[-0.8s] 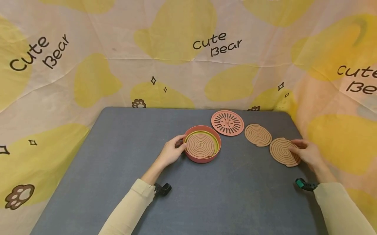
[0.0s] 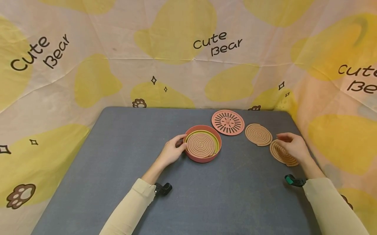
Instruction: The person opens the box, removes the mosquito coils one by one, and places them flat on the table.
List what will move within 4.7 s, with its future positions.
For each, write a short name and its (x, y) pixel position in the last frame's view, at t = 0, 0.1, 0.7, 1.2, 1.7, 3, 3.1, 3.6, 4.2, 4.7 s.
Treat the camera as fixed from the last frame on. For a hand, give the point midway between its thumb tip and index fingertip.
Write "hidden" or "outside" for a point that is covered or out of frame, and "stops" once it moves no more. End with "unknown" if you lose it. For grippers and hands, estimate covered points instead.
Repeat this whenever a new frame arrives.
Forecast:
right hand: (275, 138) (270, 138) (246, 132) (230, 130) (217, 128) (195, 132) stops

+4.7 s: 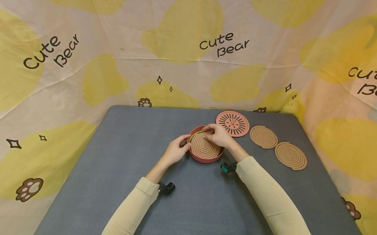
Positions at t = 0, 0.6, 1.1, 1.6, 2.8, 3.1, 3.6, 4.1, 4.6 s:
tan spiral mosquito coil: (205, 145) (207, 144) (213, 141) (226, 140) (253, 153) stops
right hand: (201, 134) (203, 132) (211, 127) (225, 127) (253, 140) (252, 142) (251, 143) (251, 143) (252, 140)

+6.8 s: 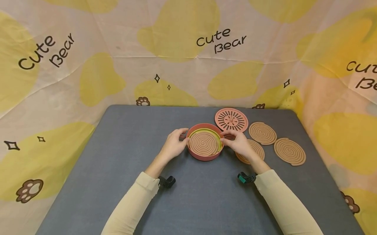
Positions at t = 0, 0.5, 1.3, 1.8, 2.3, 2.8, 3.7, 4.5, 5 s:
tan spiral mosquito coil: (204, 144) (204, 144) (204, 144) (204, 144) (204, 144) (205, 143) (204, 143) (203, 140) (197, 134)
left hand: (187, 134) (195, 127) (210, 129) (209, 130) (209, 132) (210, 134) (210, 133) (207, 127) (200, 121)

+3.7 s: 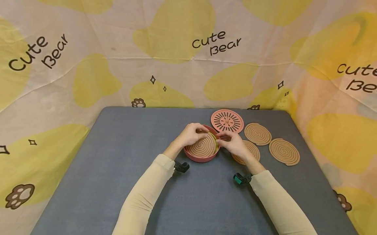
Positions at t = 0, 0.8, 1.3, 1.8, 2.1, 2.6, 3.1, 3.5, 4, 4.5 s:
tan spiral mosquito coil: (200, 144) (199, 142) (194, 135) (181, 131) (173, 130) (161, 129) (162, 134) (167, 139) stops
left hand: (206, 134) (203, 129) (196, 122) (182, 118) (173, 117) (157, 117) (156, 122) (163, 128) (162, 129) (162, 123)

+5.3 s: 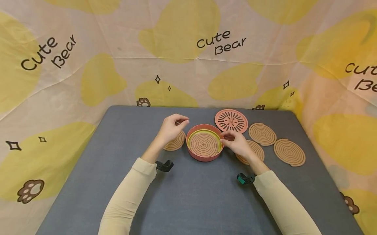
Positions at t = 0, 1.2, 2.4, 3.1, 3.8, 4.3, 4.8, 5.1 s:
tan spiral mosquito coil: (204, 144) (204, 144) (204, 145) (205, 144) (204, 142) (202, 138) (194, 136) (187, 135)
left hand: (186, 121) (209, 130) (209, 134) (209, 135) (207, 130) (205, 126) (195, 123) (188, 122)

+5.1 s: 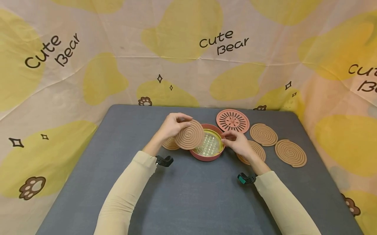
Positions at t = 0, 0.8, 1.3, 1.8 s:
tan spiral mosquito coil: (189, 134) (167, 133) (155, 134) (147, 134)
left hand: (190, 122) (165, 120) (150, 122) (140, 124)

